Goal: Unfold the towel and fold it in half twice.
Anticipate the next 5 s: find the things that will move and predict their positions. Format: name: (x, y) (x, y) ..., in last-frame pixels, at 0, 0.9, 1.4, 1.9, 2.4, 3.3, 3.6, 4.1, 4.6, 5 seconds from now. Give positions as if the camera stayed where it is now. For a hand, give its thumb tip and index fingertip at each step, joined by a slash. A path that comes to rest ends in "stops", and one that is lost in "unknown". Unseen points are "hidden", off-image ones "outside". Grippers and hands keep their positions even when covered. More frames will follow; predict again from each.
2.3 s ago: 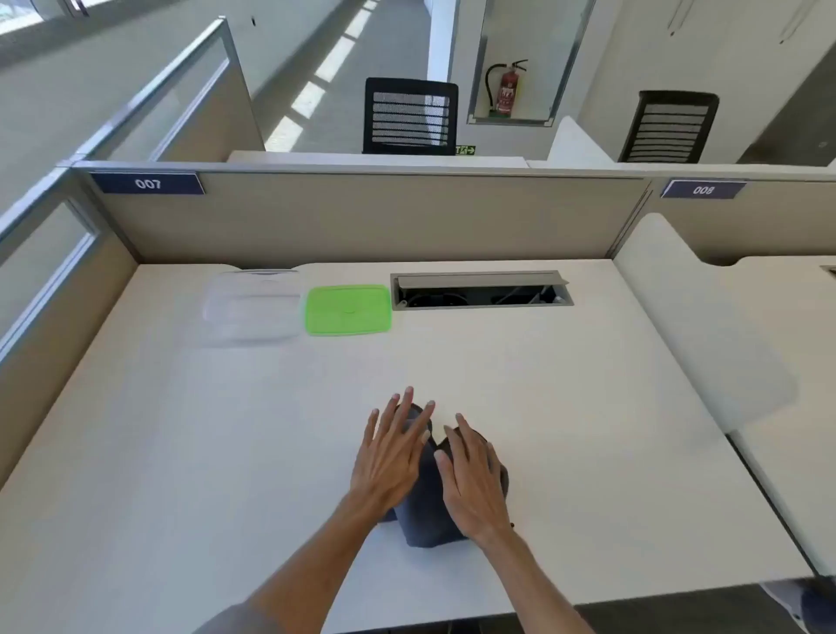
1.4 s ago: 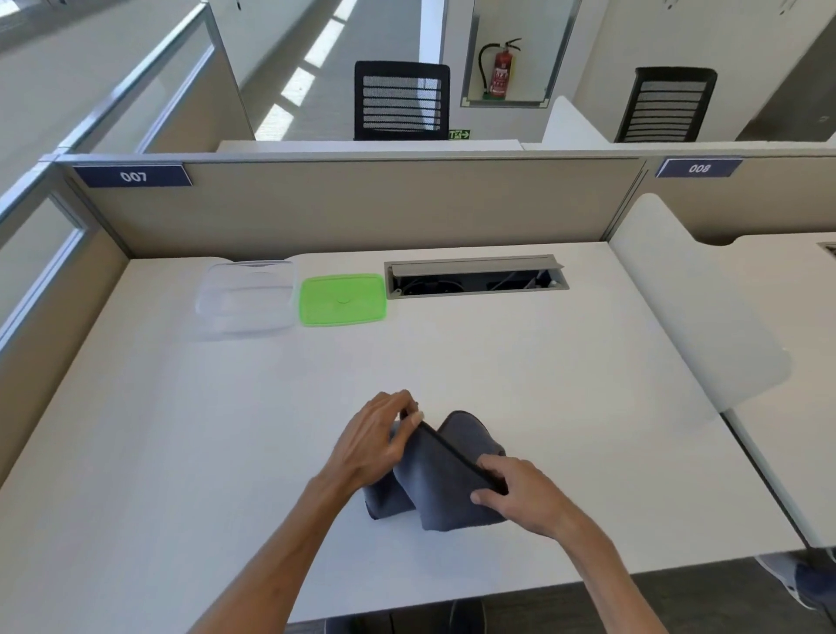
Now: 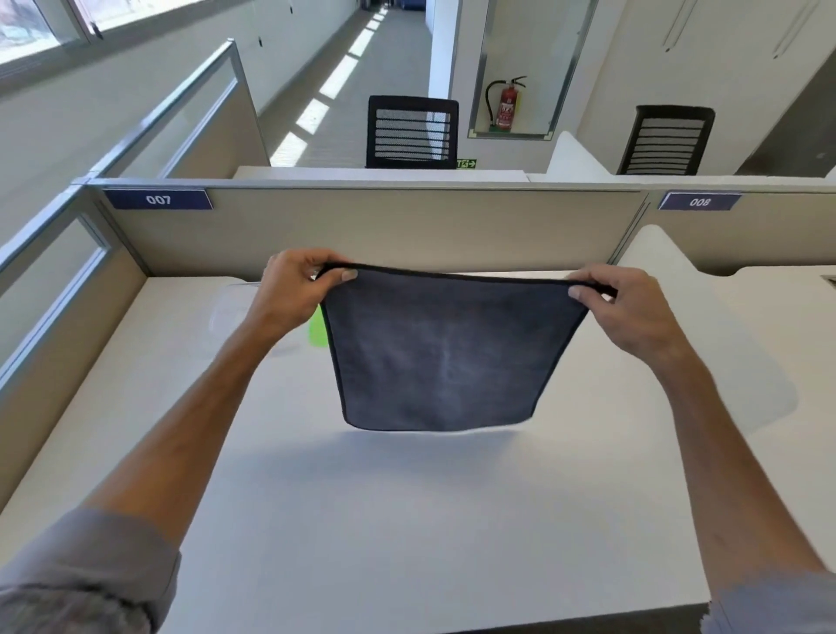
gray and green towel: (447, 348) (439, 467) (439, 469) (444, 444) (438, 418) (436, 411) (435, 406) (436, 411) (433, 410) (431, 398)
left hand: (352, 270)/(354, 268) (354, 560)/(361, 557) (351, 554)/(354, 549) (353, 475)/(353, 469) (357, 390)/(355, 393) (360, 364)/(354, 369) (376, 398)/(369, 378) (375, 432)/(365, 401) (429, 466)/(438, 437) (420, 384)/(427, 380)
right hand: (570, 289)/(564, 284) (546, 567)/(532, 555) (546, 572)/(536, 562) (545, 475)/(537, 469) (528, 394)/(518, 392) (516, 378)/(509, 372) (490, 398)/(495, 376) (500, 428)/(520, 402) (509, 426)/(520, 446) (476, 392)/(487, 392)

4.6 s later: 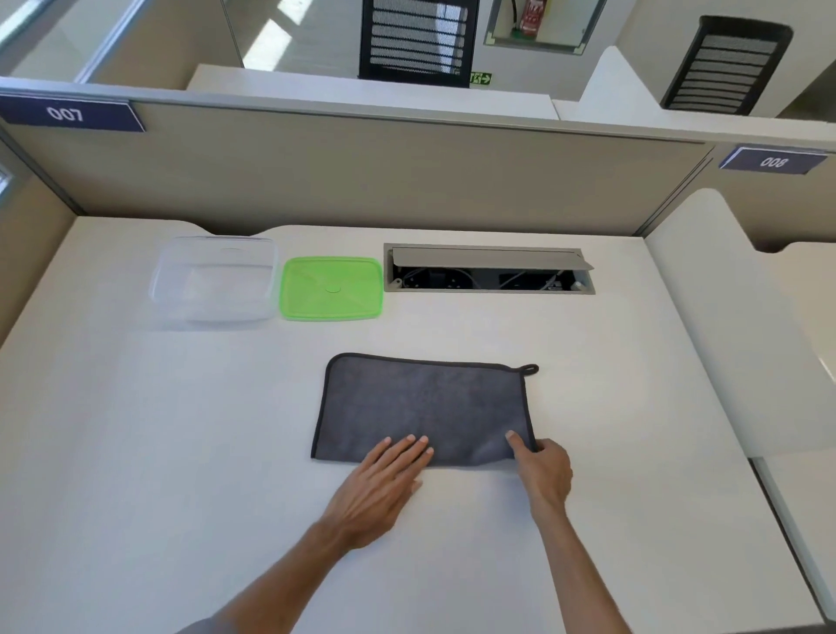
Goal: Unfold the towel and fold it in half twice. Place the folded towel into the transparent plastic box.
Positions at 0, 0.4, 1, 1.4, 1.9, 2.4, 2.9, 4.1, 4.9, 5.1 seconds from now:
gray and green towel: (423, 410) (422, 411) (372, 404) (370, 405) (373, 412) (376, 414) (374, 424) (243, 321) (202, 254) (203, 251)
left hand: (416, 481)/(428, 446) (409, 393)/(419, 383) (348, 374)/(345, 368) (338, 373)/(332, 367) (396, 386)/(411, 359) (403, 382)/(408, 348) (404, 394)/(376, 382) (205, 290)/(216, 280) (177, 254)/(171, 240) (177, 255)/(168, 234)
right hand: (510, 434)/(521, 457) (477, 406)/(491, 408) (405, 464)/(391, 409) (402, 465)/(394, 414) (369, 473)/(393, 415) (398, 444)/(429, 414) (404, 446)/(418, 449) (304, 309)/(311, 304) (250, 273)/(254, 260) (258, 278)/(260, 253)

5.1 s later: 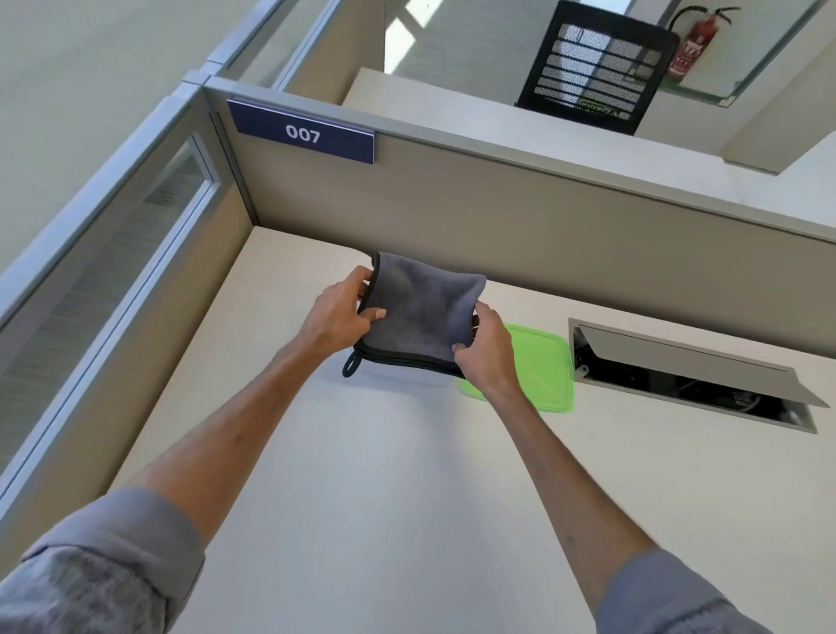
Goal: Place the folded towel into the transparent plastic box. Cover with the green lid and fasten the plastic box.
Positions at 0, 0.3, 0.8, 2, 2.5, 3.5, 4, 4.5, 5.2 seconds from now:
gray and green towel: (418, 315) (421, 304) (417, 325) (423, 346) (431, 340) (426, 355) stops
green plastic lid: (533, 369) (533, 369) (533, 369) (533, 369) (533, 369) (530, 388) (519, 447) (422, 372) (422, 340)
left hand: (381, 309)/(372, 282) (381, 295)/(372, 270) (364, 327)/(351, 302) (395, 325)/(400, 312) (393, 317)/(395, 299) (436, 413)/(463, 377) (455, 427)/(455, 415) (365, 339)/(369, 334) (371, 307)/(361, 291)
right hand: (461, 352)/(465, 322) (455, 340)/(465, 311) (465, 350)/(469, 337) (469, 351)/(457, 334) (474, 355)/(459, 320) (533, 439)/(516, 420) (542, 433)/(515, 401) (506, 380)/(503, 370) (489, 346)/(490, 337)

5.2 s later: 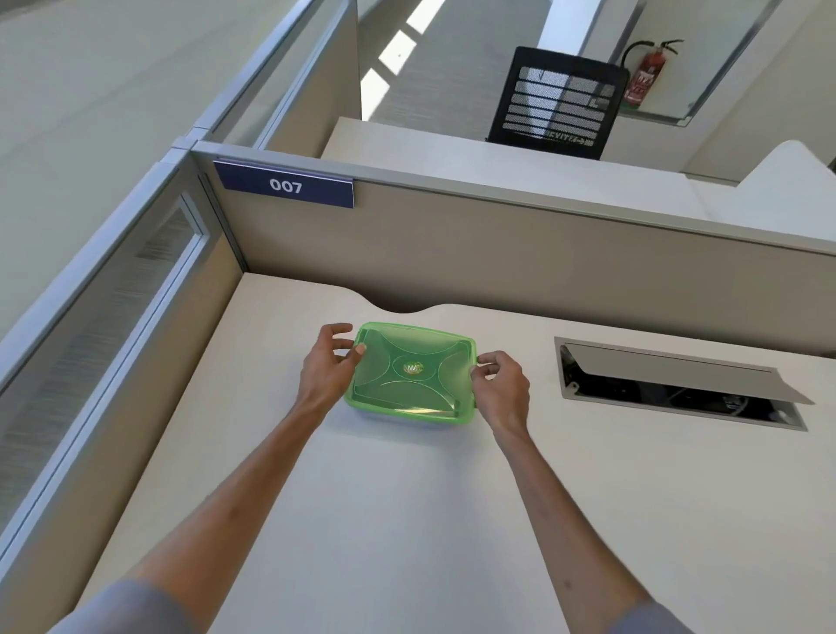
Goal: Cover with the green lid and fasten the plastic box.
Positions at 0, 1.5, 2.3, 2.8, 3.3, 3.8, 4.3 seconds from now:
left hand: (360, 343)/(350, 328) (365, 338)/(364, 344) (365, 337)/(363, 342) (355, 361)/(350, 371) (366, 399)/(352, 392) (362, 406)/(352, 398) (385, 389)/(360, 361)
right hand: (478, 372)/(478, 363) (470, 348)/(473, 362) (469, 419)/(473, 424) (397, 437)/(388, 452) (378, 412)/(368, 433) (376, 414)/(366, 432) (448, 417)/(447, 407)

